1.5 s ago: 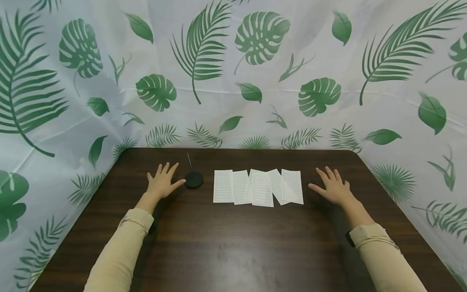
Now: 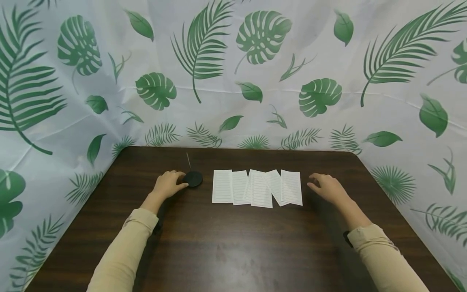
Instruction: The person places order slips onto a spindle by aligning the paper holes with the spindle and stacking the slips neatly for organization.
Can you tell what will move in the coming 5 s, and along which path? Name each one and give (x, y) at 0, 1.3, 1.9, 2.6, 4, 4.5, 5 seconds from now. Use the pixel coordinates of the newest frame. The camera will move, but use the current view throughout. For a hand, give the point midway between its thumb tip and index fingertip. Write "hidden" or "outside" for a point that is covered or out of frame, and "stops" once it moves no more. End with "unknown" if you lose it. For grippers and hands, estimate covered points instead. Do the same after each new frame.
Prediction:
right hand: (316, 181) (287, 175) (268, 171) (241, 177) (229, 182) (230, 187) (229, 186)

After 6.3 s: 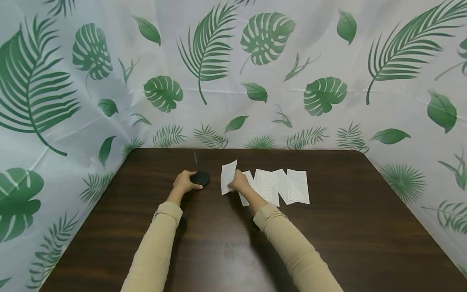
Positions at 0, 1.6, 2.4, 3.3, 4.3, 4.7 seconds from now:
white printed order slip: (228, 177) hidden (217, 171) (208, 166) (204, 160) (204, 162)
left hand: (207, 178) (203, 171) (211, 170) (204, 155) (201, 148) (201, 150)

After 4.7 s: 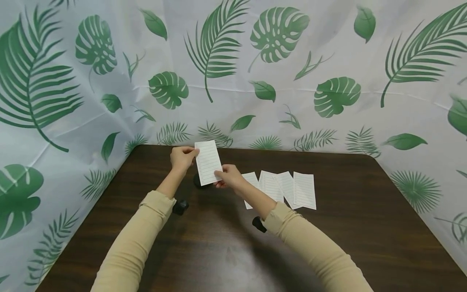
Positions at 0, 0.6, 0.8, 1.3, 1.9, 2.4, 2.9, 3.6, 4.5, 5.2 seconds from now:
white printed order slip: (209, 162) (208, 164) (208, 164) (208, 165) (210, 174) (211, 182) (211, 187) stops
left hand: (206, 150) (206, 151) (206, 150) (206, 151) (209, 162) (209, 170) (208, 174) stops
right hand: (223, 173) (222, 176) (222, 177) (223, 179) (225, 187) (225, 194) (228, 201) (231, 205) (238, 205) (248, 199)

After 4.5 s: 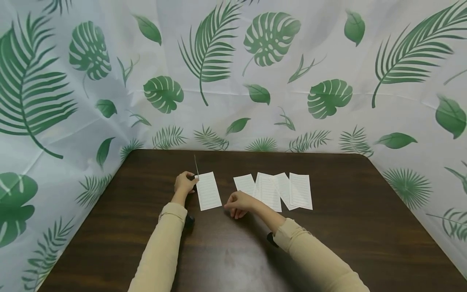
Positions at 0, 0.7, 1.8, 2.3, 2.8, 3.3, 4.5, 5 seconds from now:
right hand: (235, 207) (244, 201) (246, 186) (250, 189) (249, 190) (243, 191) (241, 183) (243, 180)

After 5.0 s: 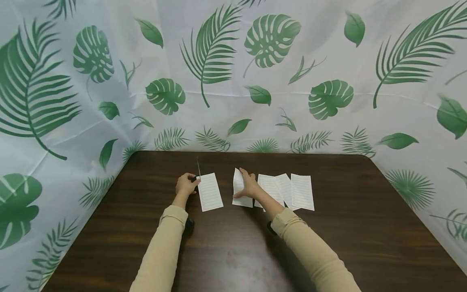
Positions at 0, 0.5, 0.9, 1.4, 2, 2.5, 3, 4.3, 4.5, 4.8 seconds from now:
white printed order slip: (241, 189) (234, 190) (239, 188) (239, 186) (235, 185) (234, 184) (234, 183) (222, 175) (218, 169) (213, 167)
left hand: (205, 178) (206, 178) (206, 177) (205, 176) (199, 176) (201, 177) (224, 174) (219, 166) (212, 156) (207, 152)
right hand: (245, 181) (251, 176) (252, 180) (251, 179) (248, 179) (248, 178) (247, 177) (239, 182) (236, 177) (230, 174)

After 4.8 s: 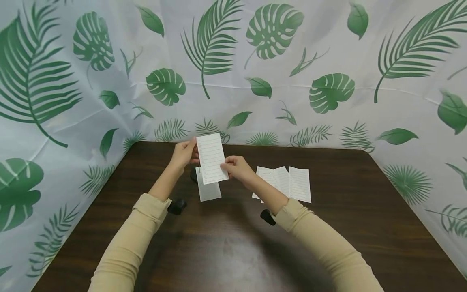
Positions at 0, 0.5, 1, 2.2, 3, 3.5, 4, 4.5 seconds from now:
white printed order slip: (212, 158) (209, 158) (206, 158) (206, 158) (207, 166) (209, 176) (207, 181) (208, 181)
left hand: (207, 143) (207, 145) (204, 145) (204, 146) (204, 154) (205, 163) (205, 167) (205, 168)
right hand: (230, 166) (226, 165) (223, 166) (223, 166) (223, 174) (225, 182) (226, 190) (226, 192)

